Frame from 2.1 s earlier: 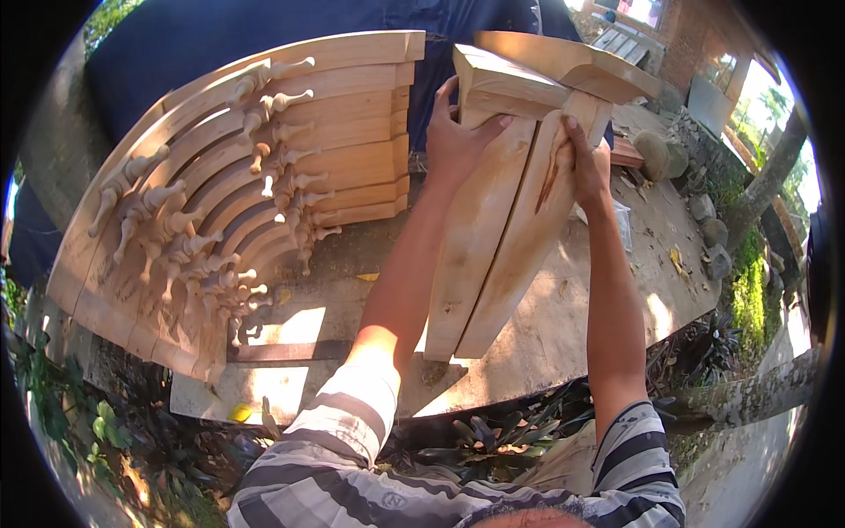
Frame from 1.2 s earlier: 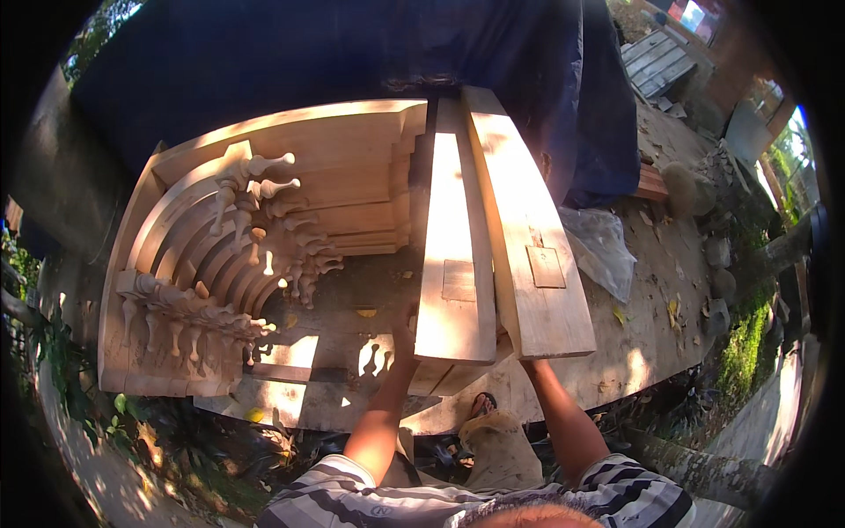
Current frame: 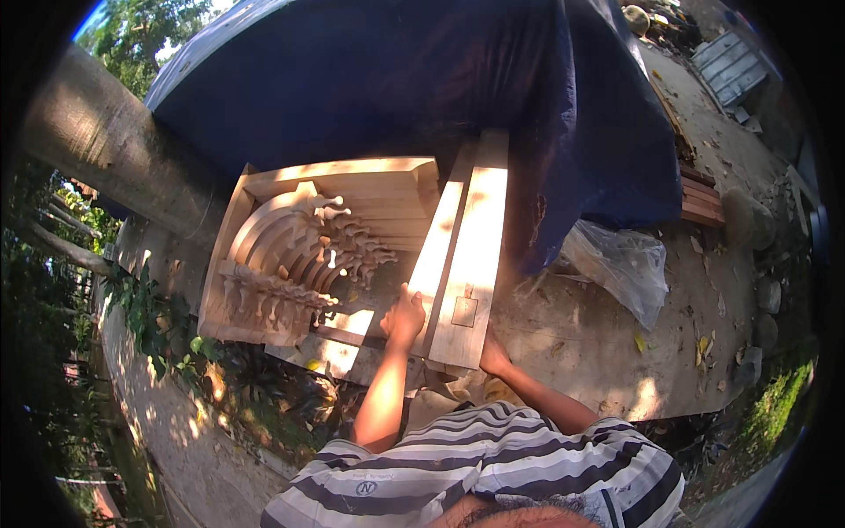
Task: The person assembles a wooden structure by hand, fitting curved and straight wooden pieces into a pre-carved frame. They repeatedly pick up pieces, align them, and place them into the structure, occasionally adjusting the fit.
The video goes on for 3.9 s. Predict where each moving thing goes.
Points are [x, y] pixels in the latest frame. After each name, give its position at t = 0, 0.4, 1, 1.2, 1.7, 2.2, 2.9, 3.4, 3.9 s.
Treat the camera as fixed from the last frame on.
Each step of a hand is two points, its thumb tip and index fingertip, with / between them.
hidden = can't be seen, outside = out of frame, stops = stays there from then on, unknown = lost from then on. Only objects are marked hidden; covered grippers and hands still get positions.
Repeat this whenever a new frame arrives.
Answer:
carved wooden corner bracket: [478, 257] [471, 248] [484, 245] [484, 251] [486, 269] [494, 273] [498, 269] [491, 264] [491, 244]
carved wooden corner bracket: [436, 257] [435, 252] [448, 244] [443, 250] [439, 248] [439, 262] [440, 257] [435, 250] [427, 262]
left hand: [420, 296]/[402, 286] [415, 288]/[396, 287] [428, 288]/[402, 281] [419, 289]/[395, 282] [403, 289]/[383, 285] [404, 291]/[385, 289] [406, 294]/[391, 293] [404, 304]/[383, 291] [469, 330]/[455, 314]
right hand: [465, 343]/[478, 318] [476, 347]/[474, 314] [510, 290]/[503, 293] [522, 222]/[525, 235] [496, 226]/[499, 224] [502, 218]/[496, 223] [507, 221]/[512, 225] [495, 225]/[493, 224] [497, 229]/[500, 230]

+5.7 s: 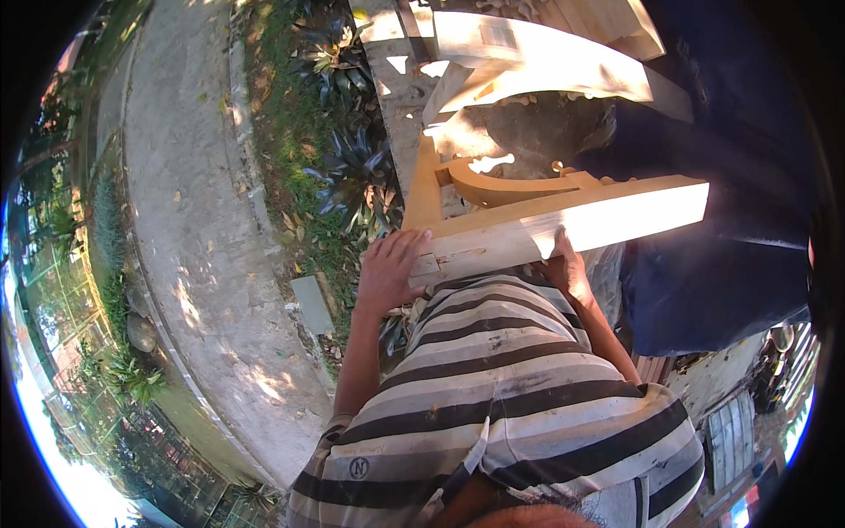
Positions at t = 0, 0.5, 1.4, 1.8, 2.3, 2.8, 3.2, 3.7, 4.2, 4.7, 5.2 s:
carved wooden corner bracket: [528, 222] [501, 219] [474, 213] [456, 217] [447, 194] [449, 171] [440, 165] [381, 200] [370, 220] [336, 226] [319, 213]
left hand: [421, 288]/[428, 233] [409, 277]/[366, 248] [357, 182]/[346, 167] [339, 163]/[341, 156] [318, 133]/[286, 124] [414, 157]/[377, 166] [367, 140]/[346, 140] [319, 154]/[331, 155] [306, 183]/[309, 180] [290, 222]/[289, 212] [288, 257]/[281, 254]
right hand: [567, 230]/[545, 225] [531, 241]/[533, 235] [487, 266]/[459, 251] [570, 247]/[577, 208] [552, 251]/[561, 201] [514, 209]/[516, 153] [465, 185]/[450, 154] [396, 241]/[403, 187] [407, 270]/[396, 233] [417, 176]/[410, 191] [363, 159]/[343, 173]

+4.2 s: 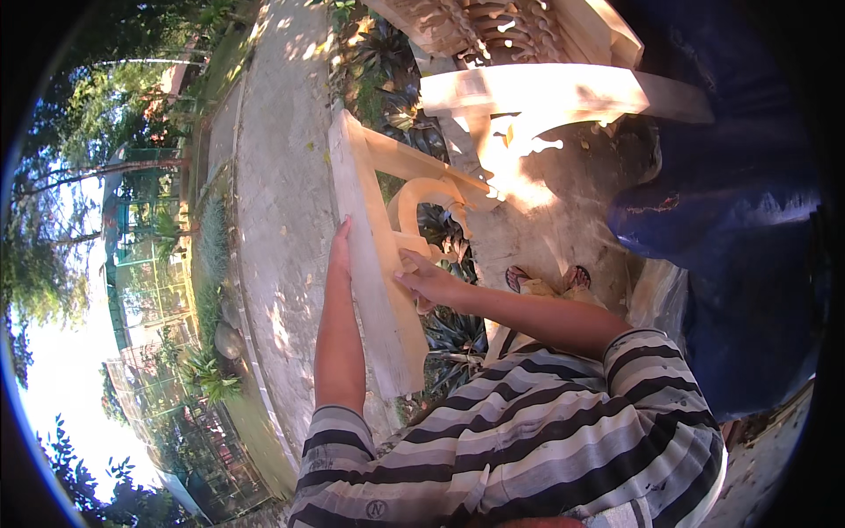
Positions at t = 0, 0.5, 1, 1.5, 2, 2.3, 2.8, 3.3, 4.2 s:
carved wooden corner bracket: [389, 244] [374, 252] [374, 246] [366, 244] [307, 170] [293, 112] [269, 71] [255, 72] outside
left hand: [347, 215]/[357, 215] [338, 243]/[343, 239] [338, 272]/[339, 272] [329, 273]/[331, 268] [269, 235]/[285, 235] [237, 184]/[262, 181] [215, 150]/[233, 146] [206, 161]/[220, 157] [263, 92]/[270, 88]
right hand: [395, 275]/[404, 254] [447, 217]/[448, 232] [418, 206]/[402, 217] [406, 210]/[396, 222] [336, 125]/[327, 138] [313, 75]/[304, 90] [288, 42]/[279, 57] [258, 46]/[262, 61] outside

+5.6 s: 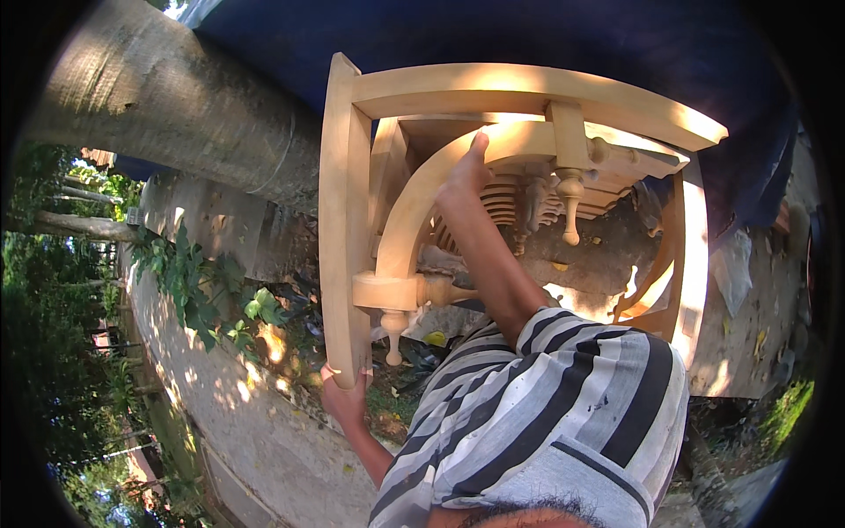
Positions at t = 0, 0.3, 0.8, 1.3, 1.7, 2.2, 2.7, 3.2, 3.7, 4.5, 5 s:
carved wooden corner bracket: [433, 178] [428, 170] [424, 167] [424, 166] [419, 172] [418, 177] [421, 169] [414, 181] [439, 158] [400, 162] [400, 162]
left hand: [365, 371]/[334, 364] [350, 344]/[321, 332] [339, 325]/[316, 312] [343, 321]/[320, 307] [345, 321]/[323, 308] [347, 317]/[323, 312] [344, 317]/[319, 318] [301, 395]/[310, 378] [300, 352]/[314, 325] [431, 376]/[438, 382] [487, 319]/[482, 315]
right hand: [482, 131]/[473, 160] [484, 123]/[481, 162] [480, 125]/[476, 166] [478, 129]/[471, 163] [478, 127]/[471, 159] [475, 126]/[472, 157] [478, 129]/[473, 142] [511, 192]/[499, 188] [479, 269]/[472, 262] [697, 264]/[710, 257] [679, 237]/[688, 237]

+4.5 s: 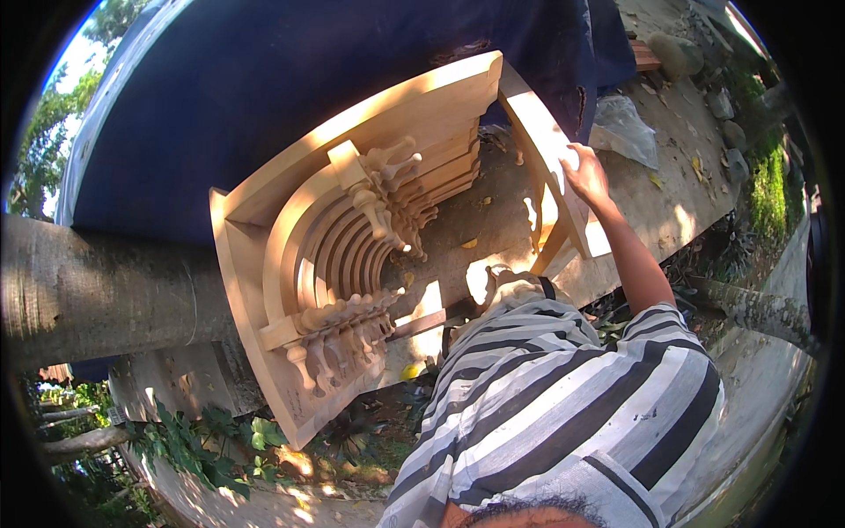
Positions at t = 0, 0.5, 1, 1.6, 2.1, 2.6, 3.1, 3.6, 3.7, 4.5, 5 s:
carved wooden corner bracket: [552, 165] [547, 180] [550, 183] [535, 175] [540, 171] [535, 170] [523, 182] [573, 173] [579, 179] [622, 210] [620, 232]
left hand: [415, 407]/[427, 408] [412, 335]/[410, 333] [476, 382]/[474, 379] [584, 409]/[583, 407] [574, 396]/[569, 393] [581, 387]/[578, 384] [544, 254]/[526, 254] [583, 257]/[578, 278] [587, 275]/[583, 295] [599, 365]/[597, 367] [556, 407]/[558, 403]
right hand: [561, 160]/[571, 144] [537, 149]/[550, 142] [539, 142]/[548, 141] [523, 135]/[532, 136] [522, 135]/[534, 136] [524, 140]/[536, 136] [518, 151]/[521, 145] [573, 179]/[572, 167] [592, 184]/[584, 189] [592, 51]/[579, 57] [596, 58]/[585, 62]

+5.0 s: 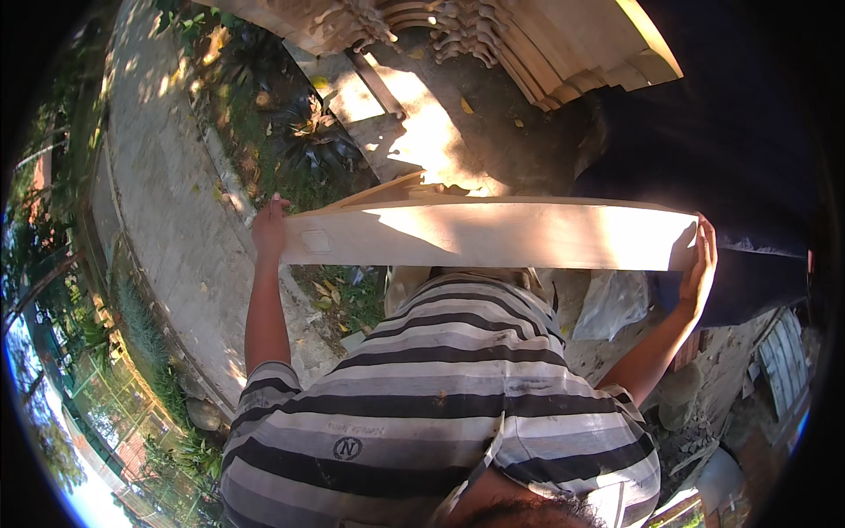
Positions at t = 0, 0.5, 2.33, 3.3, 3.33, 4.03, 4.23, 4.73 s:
carved wooden corner bracket: [482, 231] [479, 222] [408, 125] [310, 219] [311, 219] [305, 222] stops
left hand: [276, 197]/[285, 205] [269, 179]/[276, 186] [332, 105]/[310, 101] [307, 134]/[268, 126] [307, 134]/[268, 124] [300, 196]/[270, 161] [290, 224]/[263, 183] [289, 270]/[256, 223]
right hand: [705, 229]/[698, 215] [682, 222]/[690, 207] [533, 134]/[545, 119] [370, 381]/[320, 365] [370, 377]/[323, 359] [457, 170]/[448, 171] [422, 158]/[416, 163] [372, 173]/[350, 188]

